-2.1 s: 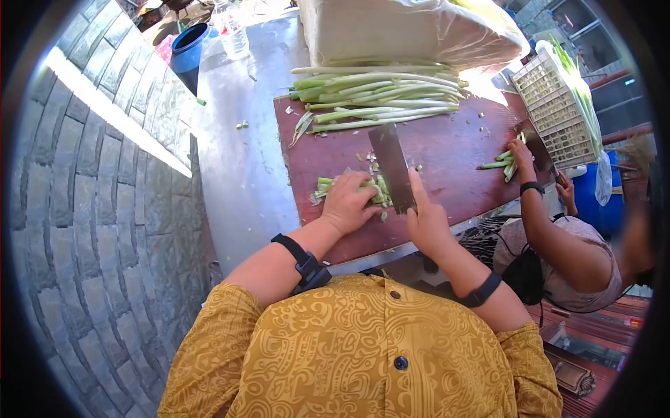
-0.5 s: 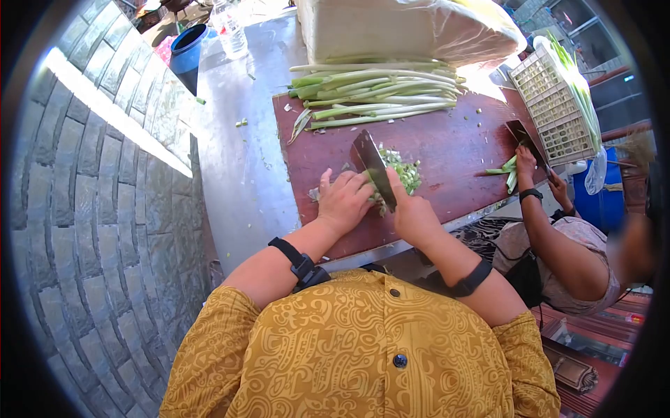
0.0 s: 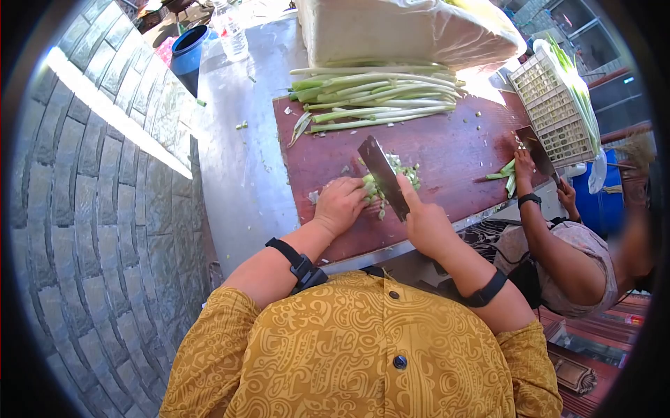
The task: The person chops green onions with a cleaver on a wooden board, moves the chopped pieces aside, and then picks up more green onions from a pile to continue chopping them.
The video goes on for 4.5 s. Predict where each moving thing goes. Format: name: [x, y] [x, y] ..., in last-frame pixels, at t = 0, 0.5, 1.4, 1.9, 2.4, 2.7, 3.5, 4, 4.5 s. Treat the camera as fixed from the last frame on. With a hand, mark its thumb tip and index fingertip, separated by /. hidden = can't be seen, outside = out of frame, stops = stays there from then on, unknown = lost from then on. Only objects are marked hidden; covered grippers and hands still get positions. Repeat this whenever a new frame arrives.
steel cleaver with dark handle: [384, 179] [372, 172] [359, 169] [373, 187] [373, 158] [385, 161] [370, 186] [377, 155] [368, 187]
right hand: [412, 217]/[404, 174] [396, 213]/[392, 171] [387, 212]/[377, 171] [404, 225]/[393, 183] [388, 197]/[392, 157] [404, 202]/[407, 160] [400, 229]/[390, 185] [390, 196]/[398, 158] [396, 228]/[388, 185]

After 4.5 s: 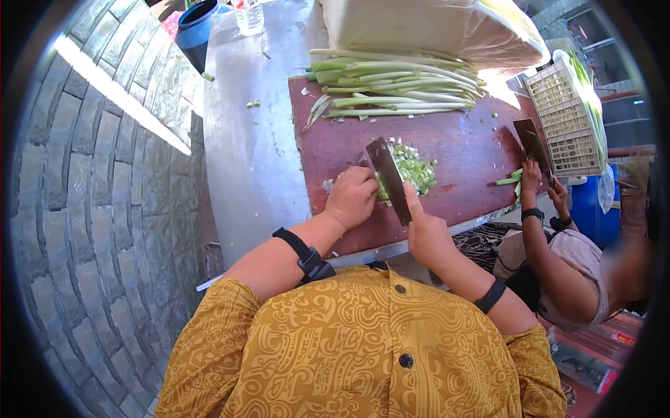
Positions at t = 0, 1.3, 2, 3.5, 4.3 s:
steel cleaver with dark handle: [389, 182] [386, 185] [386, 175] [363, 166] [378, 188]
left hand: [374, 192]/[373, 189] [366, 195]/[365, 187] [364, 194]/[364, 188] [356, 197]/[356, 192] [359, 200]/[360, 193]
right hand: [414, 226]/[411, 181] [412, 229]/[406, 185] [410, 218]/[410, 175] [389, 210]/[383, 165] [404, 230]/[400, 187]

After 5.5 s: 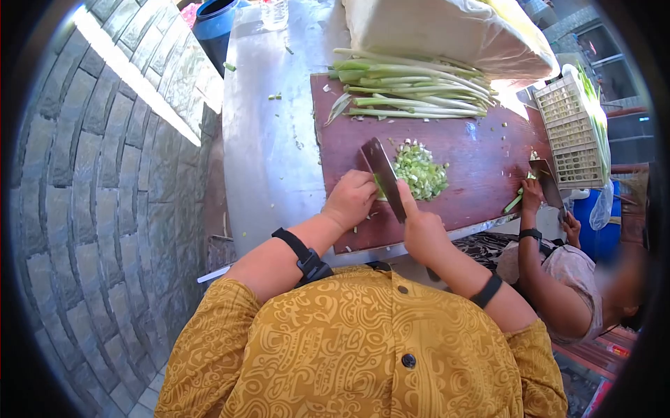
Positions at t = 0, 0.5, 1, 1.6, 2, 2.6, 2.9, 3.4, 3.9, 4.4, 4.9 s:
steel cleaver with dark handle: [385, 180] [401, 158] [382, 183] [392, 163] [378, 182] [405, 160] [395, 174] [381, 180] [394, 156] [380, 178] [370, 157]
right hand: [409, 222]/[404, 179] [417, 202]/[425, 159] [408, 226]/[402, 181] [410, 206]/[416, 163] [404, 223]/[399, 179] [416, 201]/[427, 161] [413, 217]/[418, 174] [406, 225]/[401, 181] [402, 197]/[415, 159] [404, 223]/[402, 180] [389, 201]/[392, 159]

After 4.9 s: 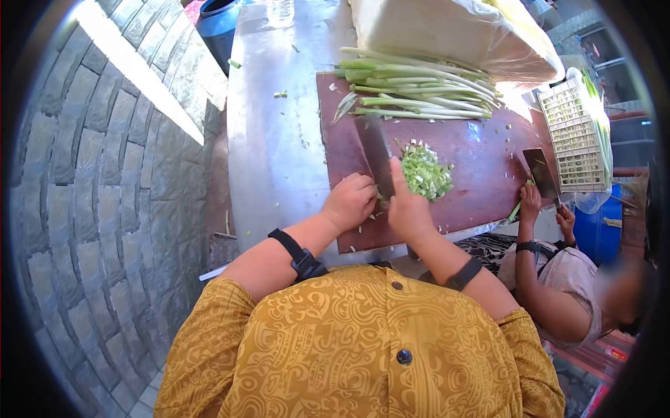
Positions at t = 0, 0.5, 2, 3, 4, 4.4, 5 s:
steel cleaver with dark handle: [377, 158] [385, 179] [479, 199] [446, 181] [447, 190] [457, 187] [482, 188]
heap of chopped green onion: [425, 172] [425, 172] [425, 172] [435, 172] [444, 179] [456, 176] [482, 178]
left hand: [372, 201]/[373, 196] [368, 202]/[368, 193] [405, 188]/[397, 150] [444, 183]/[437, 157] [441, 168]/[431, 138] [424, 200]/[425, 160] [432, 171]/[427, 164]
right hand: [395, 202]/[399, 160] [409, 222]/[409, 179] [478, 231]/[491, 204] [450, 212]/[460, 181] [453, 219]/[453, 188] [463, 219]/[464, 189] [486, 221]/[487, 191]

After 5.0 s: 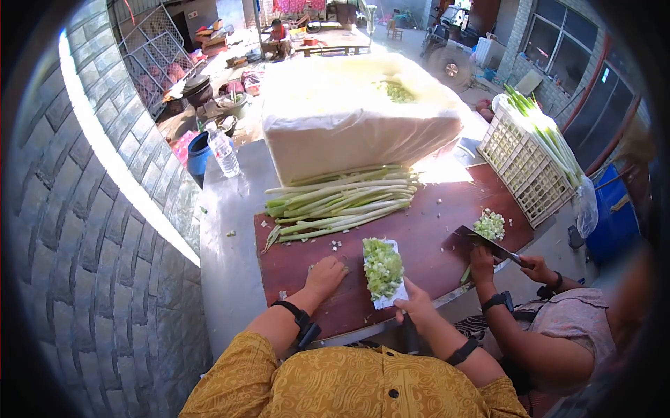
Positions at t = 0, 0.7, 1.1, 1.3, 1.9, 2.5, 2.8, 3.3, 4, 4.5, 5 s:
steel cleaver with dark handle: [385, 276] [371, 224] [388, 92] [383, 77] [385, 71] [381, 215] [406, 277] [374, 252] [366, 259] [376, 267] [357, 272]
heap of chopped green onion: [382, 268] [365, 215] [382, 89] [379, 70] [376, 89] hidden hidden hidden hidden hidden hidden
left hand: [345, 273]/[341, 269] [371, 170]/[367, 170] [390, 67]/[383, 64] [370, 65]/[364, 58] [365, 91]/[360, 85] [324, 272]/[325, 241] [320, 301]/[312, 265] [337, 244]/[334, 230] [333, 249]/[335, 236] [339, 272]/[343, 261] [335, 285]/[322, 253]
right hand: [395, 303]/[394, 277] [380, 252]/[378, 220] [388, 103]/[383, 93] [384, 87]/[382, 84] [400, 94]/[393, 76] [400, 248]/[400, 217] [413, 302]/[420, 276] [387, 278]/[389, 253] [384, 284]/[381, 257] [390, 291]/[392, 266] [374, 298]/[376, 271]

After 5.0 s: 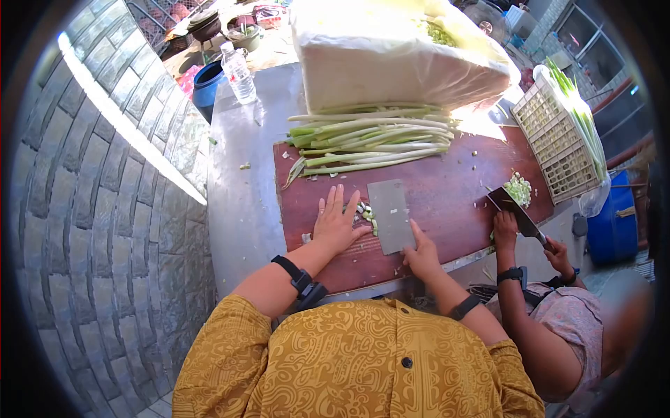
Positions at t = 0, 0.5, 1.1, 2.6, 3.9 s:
steel cleaver with dark handle: [392, 217] [364, 217] [359, 211] [417, 202] [401, 195]
long single green onion: hidden hidden hidden [366, 163] [354, 199]
left hand: [367, 230]/[355, 192] [370, 217]/[351, 189] [383, 218]/[382, 192] [334, 164]/[333, 157] [328, 201]/[327, 199]
right hand: [407, 248]/[411, 218] [375, 248]/[383, 218] [372, 246]/[371, 221] [428, 235]/[431, 209] [347, 204]/[340, 190]

